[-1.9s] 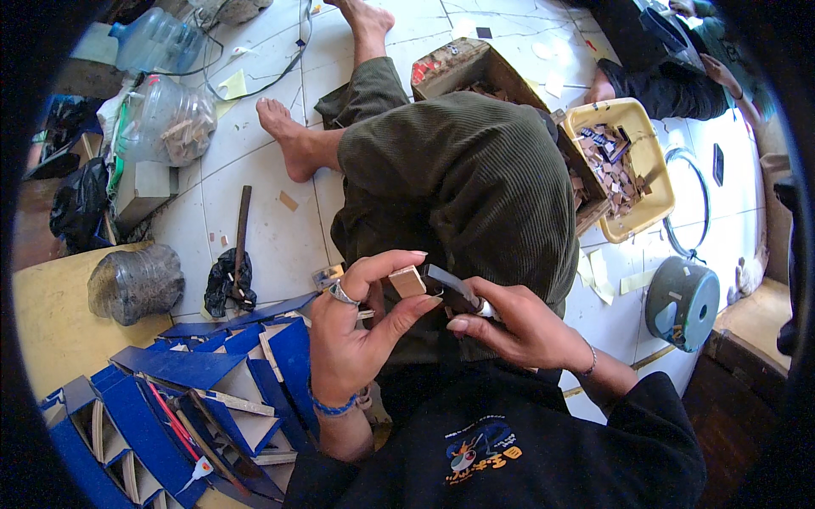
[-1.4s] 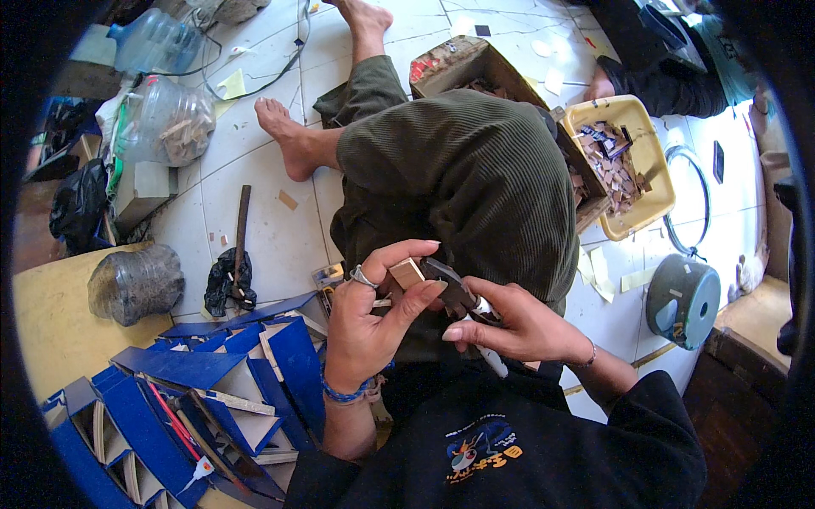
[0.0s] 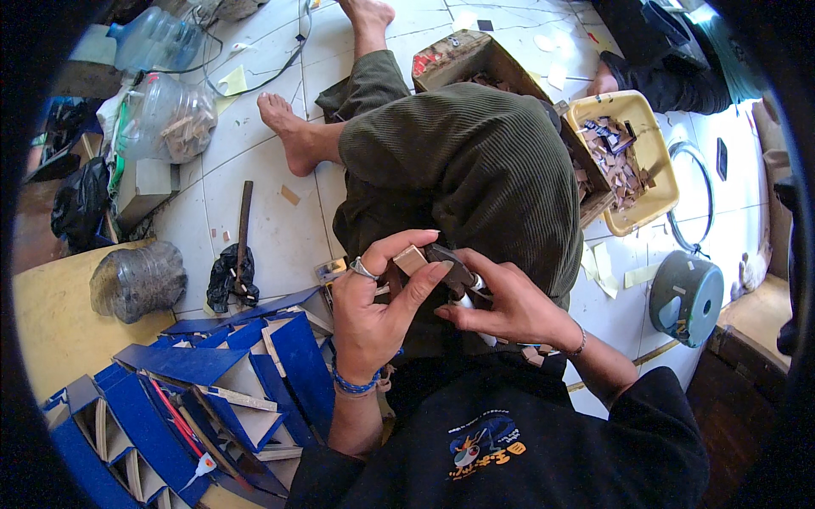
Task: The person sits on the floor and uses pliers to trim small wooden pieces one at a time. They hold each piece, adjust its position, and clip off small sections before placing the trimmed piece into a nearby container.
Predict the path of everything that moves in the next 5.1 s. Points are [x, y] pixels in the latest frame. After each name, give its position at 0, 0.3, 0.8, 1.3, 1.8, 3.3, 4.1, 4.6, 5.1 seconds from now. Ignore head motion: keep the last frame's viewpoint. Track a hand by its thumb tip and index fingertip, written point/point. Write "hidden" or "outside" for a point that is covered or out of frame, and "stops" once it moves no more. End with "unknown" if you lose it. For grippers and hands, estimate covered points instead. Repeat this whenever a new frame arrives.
metal pliers with white-wrapped handles: [458, 279] [459, 276] [456, 272] [453, 267] [456, 268] [449, 266] [504, 301] [490, 332] [545, 204]
small rectangular wooden piece: [410, 261] [410, 258] [409, 252] [407, 246] [407, 248] hidden hidden hidden [379, 260]
short thin metal wire: hidden hidden hidden hidden hidden hidden hidden [410, 231] [382, 199]
left hand: [443, 269]/[427, 234] [442, 267]/[426, 232] [437, 258]/[424, 228] [432, 253]/[421, 226] [434, 256]/[421, 226] [428, 250]/[415, 222] [384, 233]/[392, 222] [423, 242]/[413, 205] [413, 277]/[389, 226]
right hand: [445, 317]/[442, 265] [447, 315]/[442, 264] [445, 310]/[444, 270] [443, 305]/[447, 269] [448, 312]/[443, 256] [441, 303]/[444, 263] [497, 320]/[472, 278] [474, 351]/[462, 324] [527, 247]/[504, 216]

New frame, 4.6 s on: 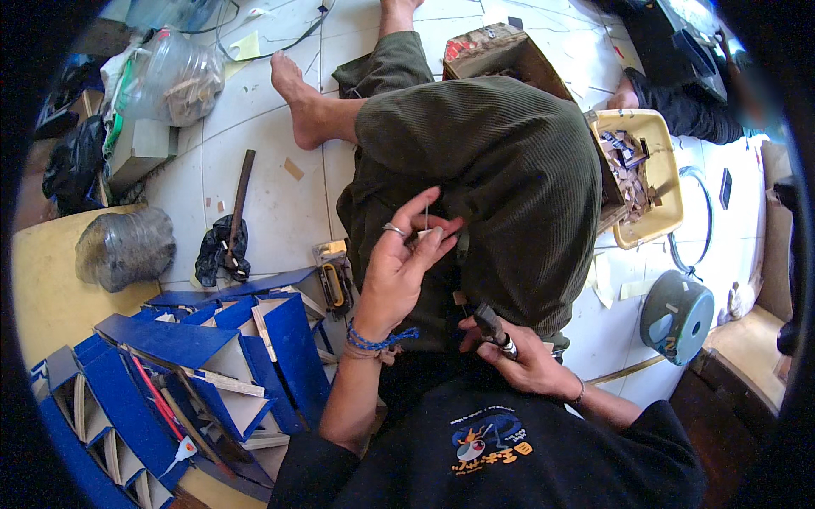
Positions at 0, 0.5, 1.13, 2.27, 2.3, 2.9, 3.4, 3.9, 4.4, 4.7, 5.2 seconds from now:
metal pliers with white-wrapped handles: [495, 331] [576, 211] [588, 272] [587, 278] [587, 276] [564, 300] [558, 300] [557, 278] [556, 279] [562, 280] [567, 282]
small rectangular wooden piece: hidden [413, 249] [519, 273] [525, 275] [525, 274] [512, 281] [502, 280] [478, 278] [479, 275] [478, 272] [486, 290]
short thin metal wire: [427, 219] [422, 183] [550, 253] [550, 266] [550, 266] [543, 260] [535, 268] [512, 276] [509, 276] [509, 274] [516, 274]
left hand: [440, 232]/[431, 193] [447, 271]/[429, 214] [531, 299]/[538, 239] [534, 302]/[533, 242] [532, 300]/[532, 243] [509, 295]/[526, 251] [507, 304]/[521, 256] [498, 293]/[499, 254] [499, 287]/[503, 246] [509, 292]/[505, 244] [509, 293]/[518, 266]
right hand: [478, 349]/[467, 320] [556, 252]/[532, 216] [598, 286]/[590, 217] [591, 290]/[581, 228] [591, 290]/[581, 229] [553, 331]/[546, 298] [565, 329]/[548, 291] [580, 302]/[556, 255] [581, 307]/[556, 257] [585, 304]/[559, 254] [599, 295]/[578, 257]

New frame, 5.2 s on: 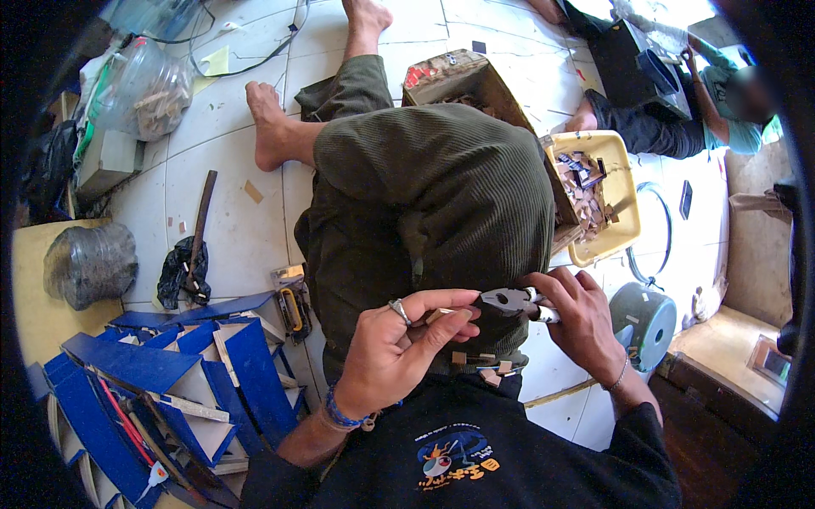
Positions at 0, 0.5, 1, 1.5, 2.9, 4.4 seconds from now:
metal pliers with white-wrapped handles: [522, 303] [531, 290] [523, 328] [519, 329] [468, 329] [512, 330]
small rectangular wooden piece: [439, 316] [464, 312] hidden hidden hidden hidden
left hand: [462, 318]/[470, 291] [478, 311]/[483, 286] [460, 313]/[468, 291] [454, 310]/[471, 298] [567, 182]/[587, 152] [385, 292]/[381, 266]
right hand: [555, 313]/[532, 279] [576, 286]/[551, 254] [529, 364]/[519, 340] [528, 370]/[513, 345] [470, 349]/[458, 344] [512, 344]/[501, 303]

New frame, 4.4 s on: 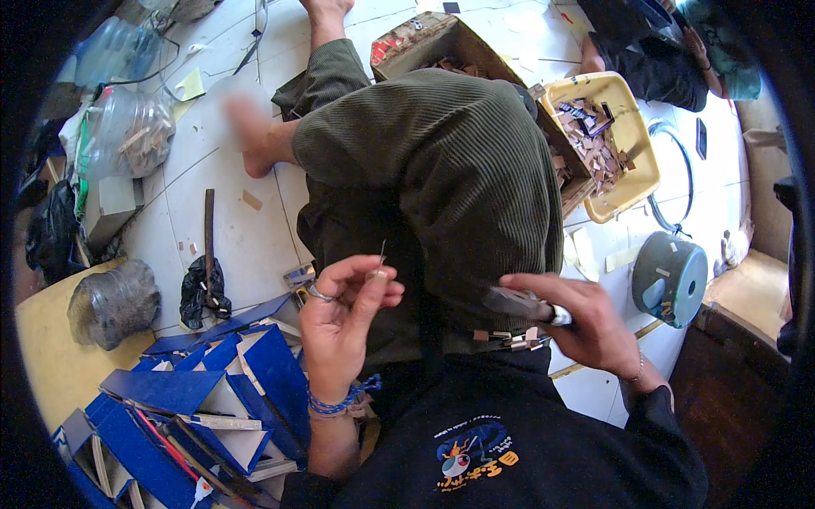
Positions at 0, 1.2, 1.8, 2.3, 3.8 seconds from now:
metal pliers with white-wrapped handles: [527, 307] [559, 266] [551, 286] [550, 272] [536, 272]
small rectangular wooden piece: hidden [488, 277] [491, 286] [465, 302] [456, 295]
short thin metal wire: [382, 252] [515, 261] [526, 254] [492, 281] hidden
left hand: [383, 285]/[376, 257] [505, 296]/[505, 245] [495, 311]/[505, 267] [469, 314]/[474, 279] [477, 297]/[473, 286]
right hand: [530, 321]/[511, 279] [569, 267]/[550, 224] [551, 309]/[531, 266] [552, 297]/[531, 255] [573, 278]/[537, 240]

